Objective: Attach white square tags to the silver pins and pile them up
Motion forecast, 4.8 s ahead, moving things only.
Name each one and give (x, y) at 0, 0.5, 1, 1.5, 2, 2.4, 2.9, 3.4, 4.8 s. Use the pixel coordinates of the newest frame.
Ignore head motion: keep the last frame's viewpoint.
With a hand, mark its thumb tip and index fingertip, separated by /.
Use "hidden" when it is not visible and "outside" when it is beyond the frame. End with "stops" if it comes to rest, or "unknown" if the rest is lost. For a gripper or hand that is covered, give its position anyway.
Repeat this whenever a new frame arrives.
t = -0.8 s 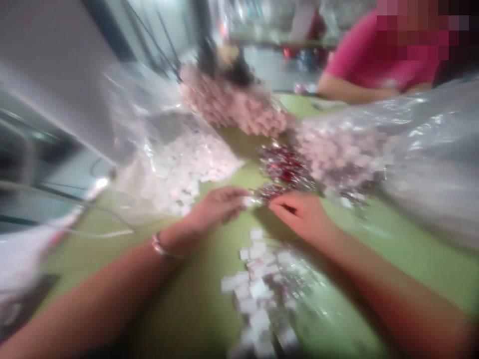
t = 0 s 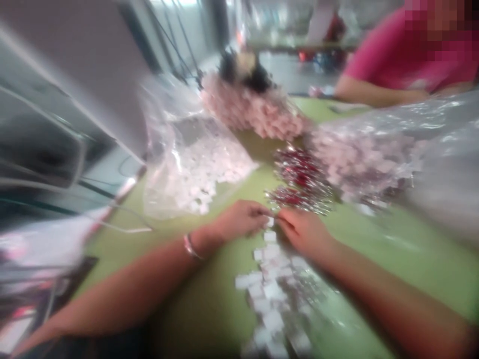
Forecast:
white square tag: (269, 221) (256, 243) (256, 243) (256, 243) (256, 243) (256, 243) hidden hidden hidden
white square tag: hidden (232, 182) (248, 187) (259, 202) (266, 212) (267, 217) (257, 242) stops
white square tag: hidden hidden hidden hidden hidden hidden hidden (221, 191) (268, 213)
silver pin: (276, 216) (271, 244) hidden hidden hidden hidden hidden hidden hidden
silver pin: hidden hidden hidden (278, 206) (275, 212) (274, 215) (275, 238) hidden hidden
left hand: (269, 220)/(272, 219) (230, 183)/(233, 182) (250, 188)/(252, 178) (259, 197)/(263, 194) (267, 209)/(264, 207) (267, 211)/(265, 210) unknown
right hand: (279, 219)/(281, 226) (275, 238)/(287, 249) (292, 197)/(288, 199) (286, 210)/(281, 213) (282, 214)/(279, 218) (278, 219)/(278, 225) (280, 232)/(293, 243) (292, 209)/(290, 212) (283, 222)/(285, 233)

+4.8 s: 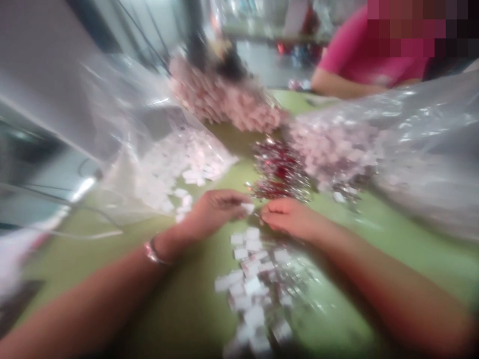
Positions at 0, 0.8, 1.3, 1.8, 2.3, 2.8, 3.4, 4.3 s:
white square tag: (248, 208) (252, 235) (252, 235) (252, 235) (252, 235) (252, 235) (252, 235) hidden
white square tag: hidden hidden hidden (217, 195) (240, 200) (243, 207) (250, 219) (250, 230)
silver pin: (260, 210) (261, 229) hidden hidden hidden hidden hidden hidden
silver pin: hidden hidden hidden hidden (260, 203) (256, 210) (260, 219) hidden
left hand: (247, 209)/(249, 202) (195, 192)/(196, 199) (192, 198)/(190, 196) (216, 198)/(220, 195) (245, 207)/(246, 197) (248, 216)/(246, 206) (254, 226)/(253, 218) (209, 183)/(207, 179)
right hand: (263, 217)/(265, 227) (263, 228)/(268, 240) (281, 195)/(279, 198) (278, 196)/(278, 198) (264, 208)/(267, 217) (262, 215)/(275, 229) (261, 223)/(275, 235) (269, 218)/(272, 226)

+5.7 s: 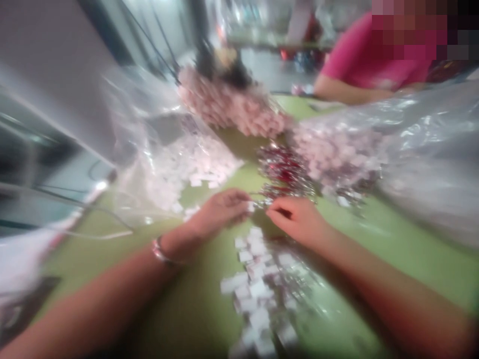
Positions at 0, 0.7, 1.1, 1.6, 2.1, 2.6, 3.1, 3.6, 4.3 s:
white square tag: (250, 206) (255, 223) (258, 229) (258, 229) (258, 229) (258, 229) hidden hidden hidden
white square tag: hidden hidden (217, 184) (217, 179) (249, 202) (253, 207) (259, 215) (259, 218) (267, 231)
white square tag: hidden hidden hidden hidden hidden hidden (188, 221) (193, 219) (249, 191)
silver pin: (264, 209) (263, 221) hidden hidden hidden hidden hidden hidden hidden
silver pin: hidden hidden hidden (279, 189) (267, 201) (262, 214) (266, 215) hidden hidden
left hand: (252, 204)/(251, 202) (255, 220)/(257, 219) (214, 186)/(215, 184) (221, 183)/(223, 179) (250, 200)/(253, 198) (252, 207)/(255, 203) (259, 216)/(261, 213) (200, 221)/(197, 211) (249, 194)/(247, 195)
right hand: (271, 211)/(272, 220) (265, 222)/(270, 232) (276, 204)/(281, 215) (284, 189)/(281, 192) (275, 204)/(272, 210) (267, 216)/(272, 228) (265, 218)/(274, 231) (273, 218)/(274, 226) (279, 198)/(278, 201)

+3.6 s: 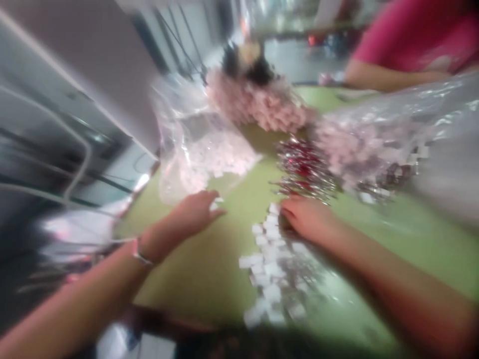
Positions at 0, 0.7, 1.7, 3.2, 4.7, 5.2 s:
white square tag: (274, 208) (281, 221) (281, 221) hidden hidden hidden
white square tag: (216, 204) (266, 182) (266, 195) (268, 219) stops
white square tag: hidden hidden hidden (241, 194) (257, 182) (260, 184)
silver pin: hidden hidden (277, 202) (281, 219) hidden hidden
left hand: (222, 206)/(219, 199) (265, 186)/(264, 187) (270, 188)/(268, 191) (250, 181)/(241, 185) (258, 179)/(261, 179) (262, 182)/(263, 183)
right hand: (287, 209)/(289, 217) (295, 191)/(294, 194) (284, 207)/(285, 211) (285, 213)/(287, 222) (293, 192)/(294, 194) (297, 190)/(297, 194)

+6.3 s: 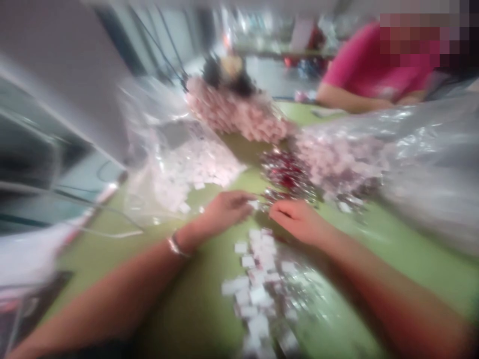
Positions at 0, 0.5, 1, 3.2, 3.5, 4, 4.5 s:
clear plastic bag: (171, 154) (171, 154) (171, 154) hidden (169, 144) stops
white square tag: (254, 205) (257, 215) (263, 208) (263, 233) stops
left hand: (253, 206)/(256, 201) (259, 215)/(263, 213) (261, 203)/(263, 200) unknown
right hand: (273, 213)/(274, 225) (267, 221)/(270, 232) (268, 209)/(267, 218) (273, 234)/(282, 243) (277, 234)/(284, 242) (281, 201)/(281, 204) (281, 205)/(278, 208)

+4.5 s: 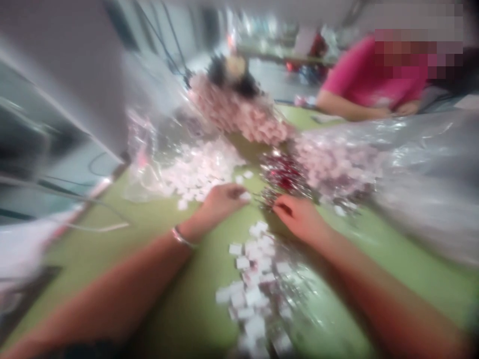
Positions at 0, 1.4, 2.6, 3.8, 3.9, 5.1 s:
white square tag: (245, 196) (257, 206) (259, 216) hidden hidden hidden
white square tag: hidden hidden hidden (247, 185) (252, 195) (254, 205)
silver pin: (269, 206) (269, 207) (267, 217) hidden hidden hidden
left hand: (248, 201)/(247, 195) (256, 208)/(259, 204) (264, 223)/(263, 215) (246, 191)/(250, 182) (250, 196)/(251, 186) (256, 211)/(259, 203)
right hand: (278, 206)/(275, 209) (278, 210)/(276, 215) (271, 217)/(271, 223) (279, 206)/(280, 207) (279, 206)/(280, 207) (274, 210)/(272, 215)

